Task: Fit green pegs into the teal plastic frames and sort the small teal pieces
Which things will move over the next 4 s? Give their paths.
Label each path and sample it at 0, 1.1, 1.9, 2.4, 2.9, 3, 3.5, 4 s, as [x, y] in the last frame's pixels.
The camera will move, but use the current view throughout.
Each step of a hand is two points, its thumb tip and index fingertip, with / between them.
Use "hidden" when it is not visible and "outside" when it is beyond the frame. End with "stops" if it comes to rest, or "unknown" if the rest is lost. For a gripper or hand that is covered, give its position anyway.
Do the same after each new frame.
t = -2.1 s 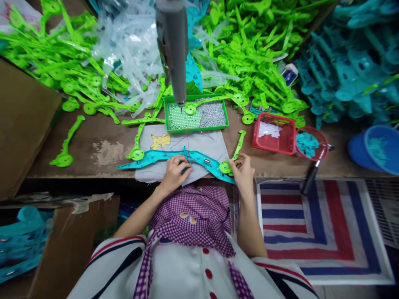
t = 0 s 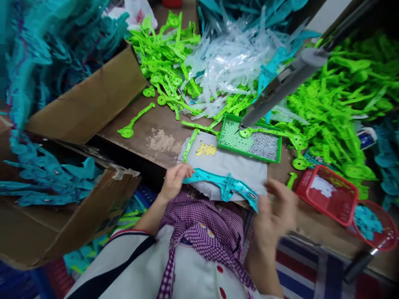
teal bow-shaped plastic frame: [228, 185] [222, 185] [215, 181] stops
left hand: [186, 168]/[189, 179] [187, 175]/[188, 176] [186, 155]/[189, 150] [185, 156]/[189, 150] [185, 156]/[189, 151] [185, 156]/[190, 152] [178, 142]/[180, 139] [183, 145]/[183, 136]
right hand: [253, 192]/[264, 179] [183, 176]/[181, 164] [196, 150]/[199, 152] [189, 143]/[190, 146] [188, 142]/[191, 146] [190, 143]/[192, 146] [182, 144]/[181, 145] [189, 155]/[185, 147]

